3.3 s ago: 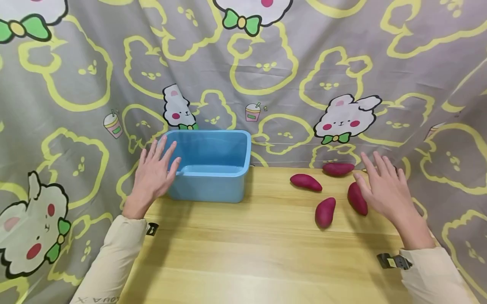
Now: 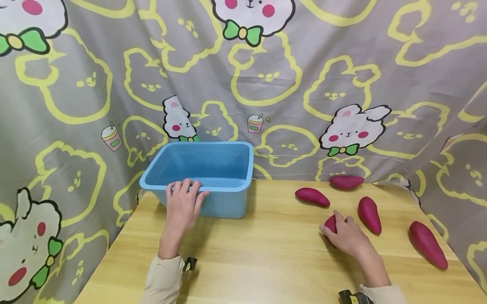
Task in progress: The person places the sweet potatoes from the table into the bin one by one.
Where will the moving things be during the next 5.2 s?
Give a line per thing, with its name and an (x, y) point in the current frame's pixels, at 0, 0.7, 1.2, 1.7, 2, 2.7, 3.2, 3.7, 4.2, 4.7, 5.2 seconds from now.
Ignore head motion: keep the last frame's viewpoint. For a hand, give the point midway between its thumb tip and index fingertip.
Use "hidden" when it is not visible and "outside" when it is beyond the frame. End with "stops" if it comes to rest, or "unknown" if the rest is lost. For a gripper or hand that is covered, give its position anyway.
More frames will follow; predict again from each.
plump purple sweet potato: (332, 230) (334, 226) (335, 223) (337, 218) (339, 216) (341, 210) (340, 208) (339, 207) (338, 204) (333, 196) (328, 191)
right hand: (330, 220) (333, 220) (333, 219) (335, 214) (337, 211) (337, 206) (338, 204) (336, 200) (335, 197) (330, 193) (326, 188)

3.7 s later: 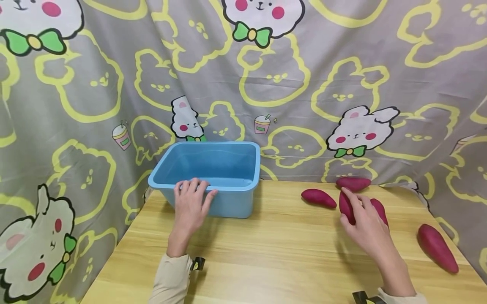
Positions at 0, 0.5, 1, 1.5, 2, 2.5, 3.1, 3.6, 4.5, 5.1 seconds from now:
plump purple sweet potato: (348, 207) (347, 204) (342, 196) (337, 190) (332, 186) (324, 183) (314, 178) (306, 172) (281, 163) (269, 163)
right hand: (344, 201) (344, 198) (338, 193) (334, 188) (328, 183) (320, 179) (311, 175) (301, 168) (276, 161) (263, 163)

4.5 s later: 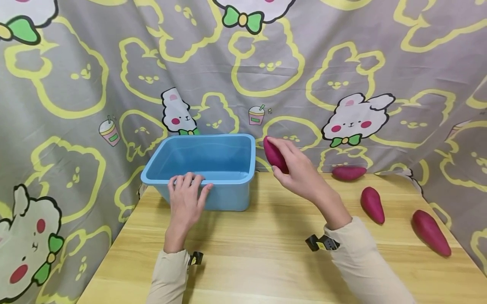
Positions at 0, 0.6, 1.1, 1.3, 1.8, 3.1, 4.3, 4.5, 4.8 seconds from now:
plump purple sweet potato: (276, 155) (264, 156) (252, 156) (247, 156) (237, 157) hidden hidden hidden hidden
right hand: (271, 153) (258, 156) (246, 157) (241, 157) (233, 159) (231, 163) (281, 167) (290, 166) (299, 165)

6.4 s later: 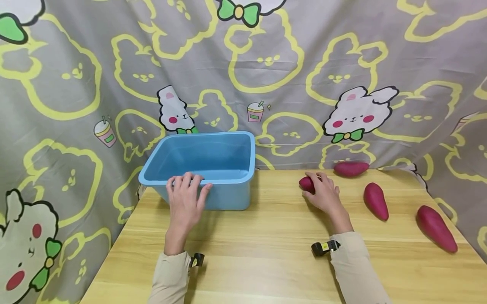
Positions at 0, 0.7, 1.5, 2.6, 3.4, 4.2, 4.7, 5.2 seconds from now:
slender purple sweet potato: (314, 185) (315, 184) (316, 184) (314, 181) (312, 175) (311, 171) stops
right hand: (306, 183) (311, 183) (312, 182) (311, 179) (310, 172) (310, 168) (310, 166) (309, 165)

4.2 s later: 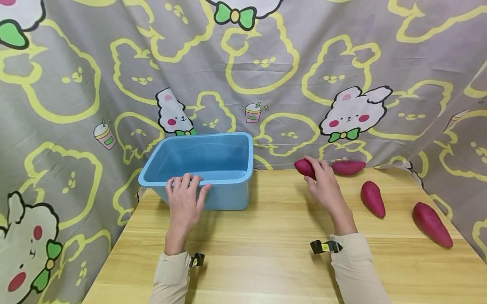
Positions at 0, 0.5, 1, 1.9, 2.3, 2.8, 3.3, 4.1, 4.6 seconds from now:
slender purple sweet potato: (308, 170) (307, 168) (307, 166) (304, 164) (302, 163) (301, 162) (297, 162) (291, 164) (284, 166)
right hand: (307, 167) (307, 165) (305, 164) (303, 162) (301, 162) (299, 161) (296, 161) (289, 162) (280, 165)

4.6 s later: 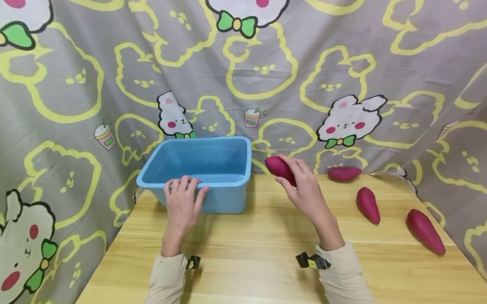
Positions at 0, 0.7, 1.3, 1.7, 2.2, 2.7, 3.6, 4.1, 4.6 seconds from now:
slender purple sweet potato: (282, 170) (268, 167) (253, 167) (242, 168) (240, 168) (234, 171) (230, 179) stops
right hand: (278, 168) (266, 167) (255, 167) (244, 168) (240, 168) (235, 168) (234, 165) (256, 160) (272, 162)

